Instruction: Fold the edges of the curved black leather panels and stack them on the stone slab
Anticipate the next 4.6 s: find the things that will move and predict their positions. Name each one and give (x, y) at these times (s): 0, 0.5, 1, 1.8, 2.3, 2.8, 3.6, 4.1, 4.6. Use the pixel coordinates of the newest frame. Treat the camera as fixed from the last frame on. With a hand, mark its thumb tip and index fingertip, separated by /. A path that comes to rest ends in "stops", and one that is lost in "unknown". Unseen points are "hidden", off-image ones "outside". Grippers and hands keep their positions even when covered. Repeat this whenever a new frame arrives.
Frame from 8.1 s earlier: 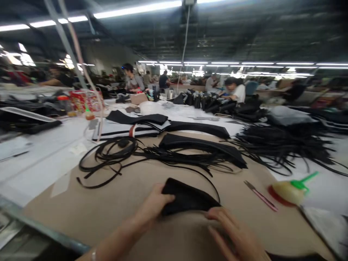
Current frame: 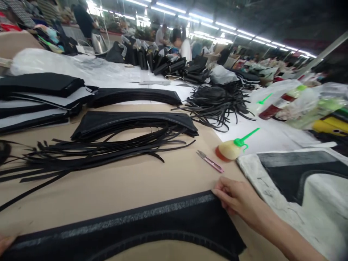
curved black leather panel: (136, 225) (135, 226) (122, 235) (135, 227) (86, 243) (79, 253) (107, 239) (108, 238) (106, 243)
right hand: (212, 188)/(218, 198) (212, 188)/(221, 191) (182, 209)/(170, 199) (168, 226)/(139, 219) unknown

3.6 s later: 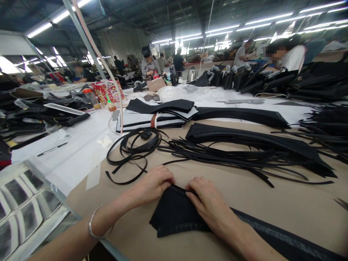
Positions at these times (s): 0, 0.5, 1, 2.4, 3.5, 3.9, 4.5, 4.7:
curved black leather panel: (231, 221) (231, 221) (232, 224) (253, 233) (271, 242) (270, 242) (262, 239) (261, 238)
left hand: (168, 182)/(174, 187) (170, 184)/(174, 190) (165, 188)/(169, 186) (181, 200)/(195, 200) (195, 207)/(213, 205) (210, 209)/(225, 210) (211, 217)/(232, 210) (209, 218)/(232, 211)
right hand: (189, 193)/(187, 194) (194, 200)/(185, 197) (196, 202)/(186, 197) (215, 212)/(206, 208) (234, 222)/(226, 216) (234, 222)/(226, 215) (261, 232)/(252, 229) (261, 233)/(251, 228)

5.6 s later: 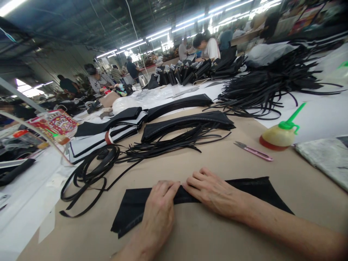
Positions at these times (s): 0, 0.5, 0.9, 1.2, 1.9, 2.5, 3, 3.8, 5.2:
curved black leather panel: (193, 193) (194, 194) (193, 193) (193, 193) (199, 194) (198, 193) (202, 193) (201, 194) (208, 195)
left hand: (167, 193)/(179, 185) (174, 198)/(188, 185) (173, 200)/(191, 185) (178, 196)/(194, 182) (188, 199)/(204, 183) (195, 196)/(209, 182) (201, 197)/(217, 183) (214, 193)/(230, 183) (231, 192)/(251, 183)
right hand: (191, 192)/(185, 190) (202, 188)/(203, 191) (205, 192)/(204, 193) (205, 191)/(202, 192) (223, 186)/(223, 191) (225, 191)/(221, 191) (246, 184)/(236, 188) (253, 189)/(238, 187) (306, 193)/(266, 178)

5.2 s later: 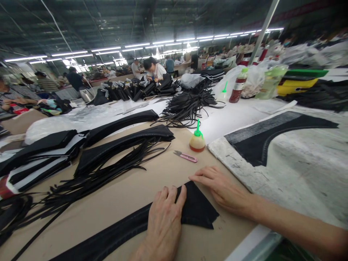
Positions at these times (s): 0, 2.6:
curved black leather panel: (150, 216) (115, 158)
left hand: (170, 203)/(184, 186) (50, 180)/(55, 177)
right hand: (211, 183)/(190, 180) (164, 132)/(163, 129)

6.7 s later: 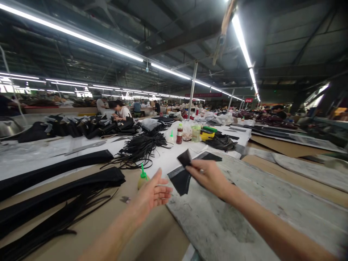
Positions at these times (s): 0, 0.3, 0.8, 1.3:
curved black leather panel: (186, 159) (145, 224) outside outside
left hand: (160, 172)/(168, 185) (86, 253)/(91, 248) unknown
right hand: (189, 168)/(193, 175) outside outside outside

